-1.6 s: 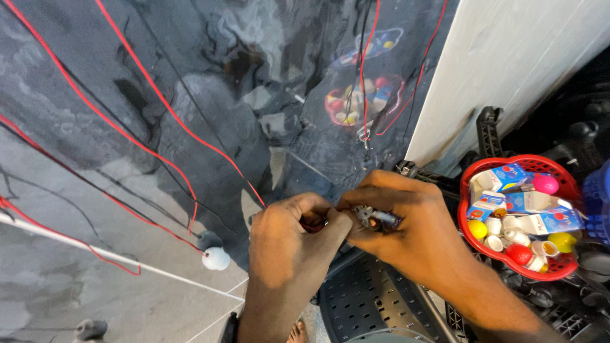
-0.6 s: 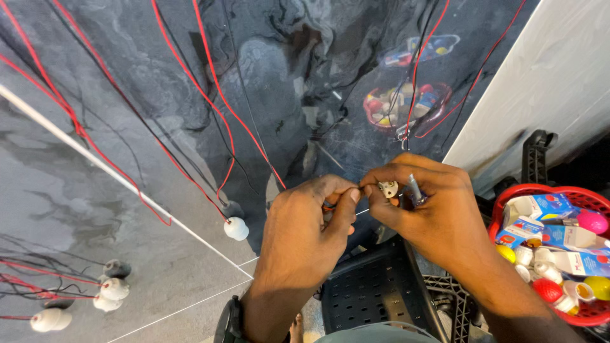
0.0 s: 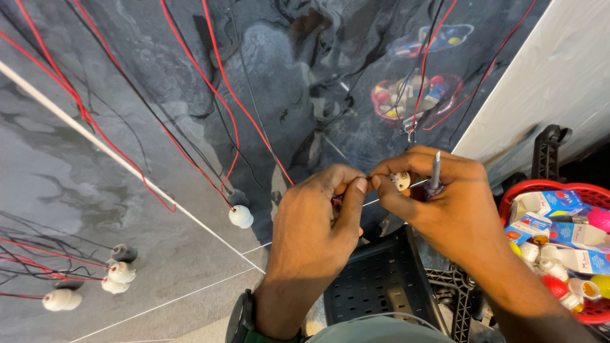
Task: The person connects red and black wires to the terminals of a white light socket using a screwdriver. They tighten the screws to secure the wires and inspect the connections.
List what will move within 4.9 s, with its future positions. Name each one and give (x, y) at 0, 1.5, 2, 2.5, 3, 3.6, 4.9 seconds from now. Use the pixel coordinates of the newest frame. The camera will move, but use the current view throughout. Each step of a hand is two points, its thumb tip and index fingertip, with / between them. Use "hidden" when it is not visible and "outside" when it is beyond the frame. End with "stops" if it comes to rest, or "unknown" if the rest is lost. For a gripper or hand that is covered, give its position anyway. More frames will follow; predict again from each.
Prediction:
clear-handled tester screwdriver: (435, 183) (461, 170) (470, 178) (464, 187) (449, 194) (392, 186) (374, 179)
white socket disc with brass terminals: (400, 180) (400, 145) (399, 147) (393, 156) (379, 161) (325, 142) (322, 134)
red and black wire pair: (243, 110) (224, 77) (220, 84) (232, 95) (263, 94) (231, 87) (204, 94)
left hand: (365, 184)/(366, 186) (357, 145)/(365, 149) (366, 154)/(376, 136) (354, 155)/(366, 156) (360, 152)/(380, 191) (310, 139)/(343, 133) (311, 139)/(333, 122)
right hand: (383, 186)/(377, 179) (404, 155)/(396, 125) (413, 157)/(403, 143) (403, 165)/(394, 141) (391, 170)/(379, 143) (392, 188)/(375, 163) (385, 185)/(377, 179)

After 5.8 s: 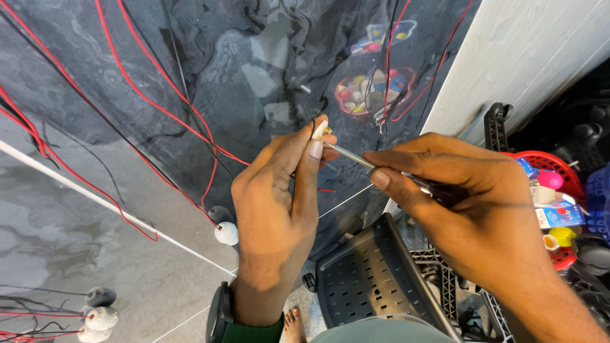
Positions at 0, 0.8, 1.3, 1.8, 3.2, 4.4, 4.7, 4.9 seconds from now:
red and black wire pair: (162, 111) (159, 108) (155, 110) (155, 107) (157, 109) (148, 110) (172, 104) (187, 103)
left hand: (316, 142)/(319, 116) (318, 150)/(323, 120) (315, 149)/(319, 129) (315, 153)/(318, 133) (313, 149)/(315, 135) (314, 152)/(316, 131) (315, 150)/(320, 142) (312, 145)/(322, 139)
right hand: (378, 180)/(373, 159) (396, 179)/(386, 169) (380, 185)/(374, 164) (383, 187)/(372, 157) (370, 190)/(370, 155) (377, 180)/(369, 157) (375, 182)/(368, 159) (372, 185)/(364, 161)

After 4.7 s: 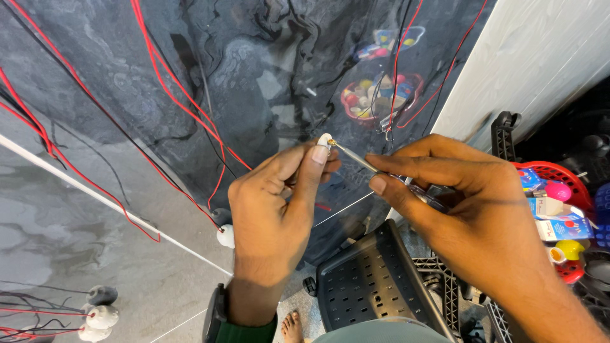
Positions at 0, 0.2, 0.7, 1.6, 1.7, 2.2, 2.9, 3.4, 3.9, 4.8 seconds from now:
clear-handled tester screwdriver: (393, 177) (392, 181) (379, 176) (396, 188) (395, 188) (398, 216) (370, 187) (370, 186) (375, 193) (385, 184)
white socket disc with brass terminals: (326, 141) (324, 143) (329, 144) (329, 149) (331, 148) (338, 159) (343, 160) (339, 156) (320, 156) (324, 156)
red and black wire pair: (181, 105) (196, 105) (203, 101) (192, 110) (192, 110) (199, 105) (203, 105) (208, 107) (202, 120) (211, 128)
left hand: (321, 154)/(325, 145) (317, 148)/(328, 143) (325, 151)/(329, 134) (325, 152)/(327, 142) (327, 151)/(329, 142) (336, 162)/(335, 156) (342, 165)/(341, 156) (338, 157)/(337, 150) (317, 161)/(319, 155) (324, 158)/(324, 150)
right hand: (380, 186)/(373, 163) (376, 190)/(369, 165) (387, 184)/(376, 165) (398, 193)/(369, 163) (397, 192)/(369, 161) (383, 193)/(359, 213) (371, 193)/(357, 200) (381, 186)/(386, 219) (367, 208)/(353, 183) (374, 200)/(359, 172)

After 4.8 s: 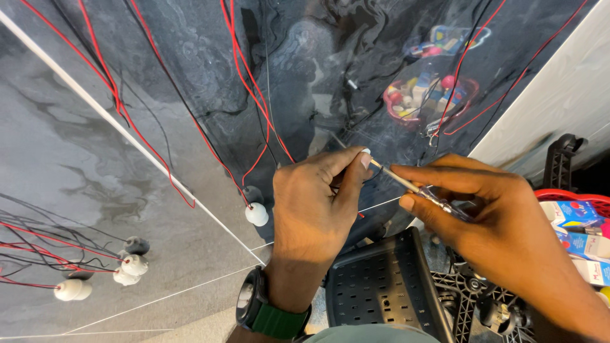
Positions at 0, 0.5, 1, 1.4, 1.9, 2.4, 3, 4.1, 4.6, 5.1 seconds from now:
clear-handled tester screwdriver: (423, 193) (406, 188) (402, 184) (422, 190) (440, 171) (453, 178) (493, 184) (496, 195) (481, 194) (481, 174)
white socket disc with brass terminals: (366, 152) (359, 153) (363, 155) (364, 155) (373, 156) (404, 157) (435, 160) (444, 171) (442, 171) (428, 174)
red and black wire pair: (260, 105) (254, 112) (255, 113) (259, 113) (278, 114) (298, 101) (302, 101) (272, 95) (317, 96) (281, 96)
left hand: (367, 155)/(367, 146) (359, 158)/(359, 152) (362, 160)/(362, 152) (360, 164)/(363, 157) (366, 157)/(377, 155) (388, 159)/(400, 157) (383, 136)/(411, 164) (400, 159)/(406, 159) (432, 168)/(452, 150) (432, 198)/(427, 155)
right hand: (408, 207)/(397, 175) (404, 201)/(391, 176) (405, 197)/(396, 179) (405, 198)/(394, 175) (403, 178)/(400, 149) (406, 179)/(410, 152) (444, 174)/(445, 158) (454, 183)/(448, 164) (461, 179)/(440, 177) (469, 166)/(439, 183)

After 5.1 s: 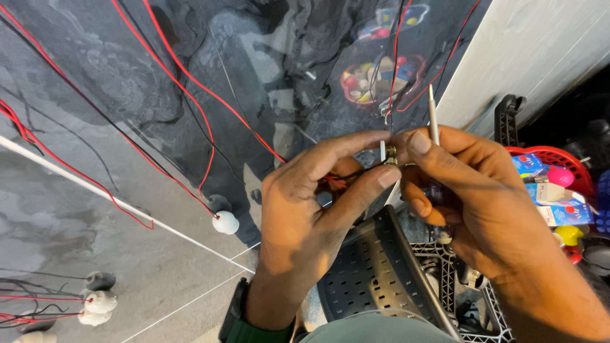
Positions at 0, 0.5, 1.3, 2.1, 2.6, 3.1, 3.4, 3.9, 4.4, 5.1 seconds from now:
clear-handled tester screwdriver: (436, 143) (421, 149) (428, 140) (423, 143) (413, 138) (426, 137) (433, 141) (439, 139) (430, 143) (428, 144)
white socket disc with brass terminals: (386, 152) (367, 155) (370, 147) (362, 145) (350, 140) (359, 138) (360, 138) (366, 138) (361, 138) (357, 139)
red and black wire pair: (217, 97) (194, 106) (187, 91) (167, 98) (175, 97) (194, 91) (207, 90) (198, 89) (196, 91) (164, 101)
left hand: (392, 175)/(380, 134) (372, 179)/(361, 134) (377, 170)/(368, 122) (370, 169)/(354, 126) (357, 157)/(344, 124) (366, 154)/(358, 130) (366, 151)/(362, 135) (374, 153)/(363, 126) (367, 155)/(358, 128) (366, 161)/(346, 122)
right hand: (423, 137)/(399, 159) (390, 150)/(379, 152) (387, 142)/(378, 141) (392, 150)/(382, 156) (377, 145)/(367, 151) (383, 151)/(376, 147) (388, 155)/(382, 147) (391, 147)/(385, 141) (386, 154)/(380, 137) (385, 151)/(374, 146)

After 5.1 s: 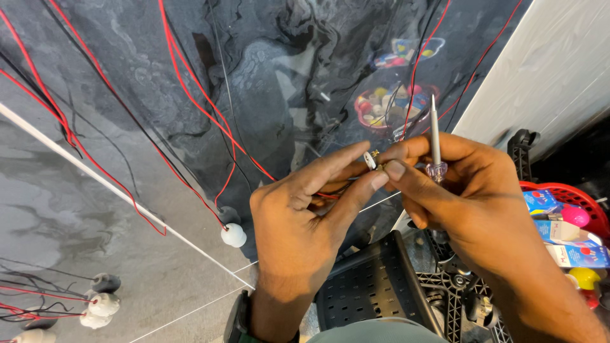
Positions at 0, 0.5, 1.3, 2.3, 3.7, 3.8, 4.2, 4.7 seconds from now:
clear-handled tester screwdriver: (437, 170) (436, 173) (448, 167) (444, 170) (439, 190) (440, 191) (439, 195) (436, 179)
white socket disc with brass terminals: (371, 159) (368, 158) (368, 155) (383, 154) (406, 158) (405, 159) (402, 163) (395, 168)
red and black wire pair: (205, 112) (209, 114) (278, 108) (272, 105) (230, 105) (216, 108) (208, 108) (211, 112)
left hand: (378, 180)/(362, 144) (375, 179)/(358, 141) (352, 157)/(371, 150) (361, 160)/(388, 152) (369, 165)/(375, 150) (378, 174)/(371, 150) (377, 169)/(374, 159) (374, 171)/(371, 164)
right hand: (395, 172)/(385, 167) (392, 176)/(384, 160) (400, 165)/(397, 144) (394, 168)/(393, 131) (434, 164)/(395, 154) (433, 165)/(397, 154) (432, 169)/(398, 156) (415, 172)/(389, 156)

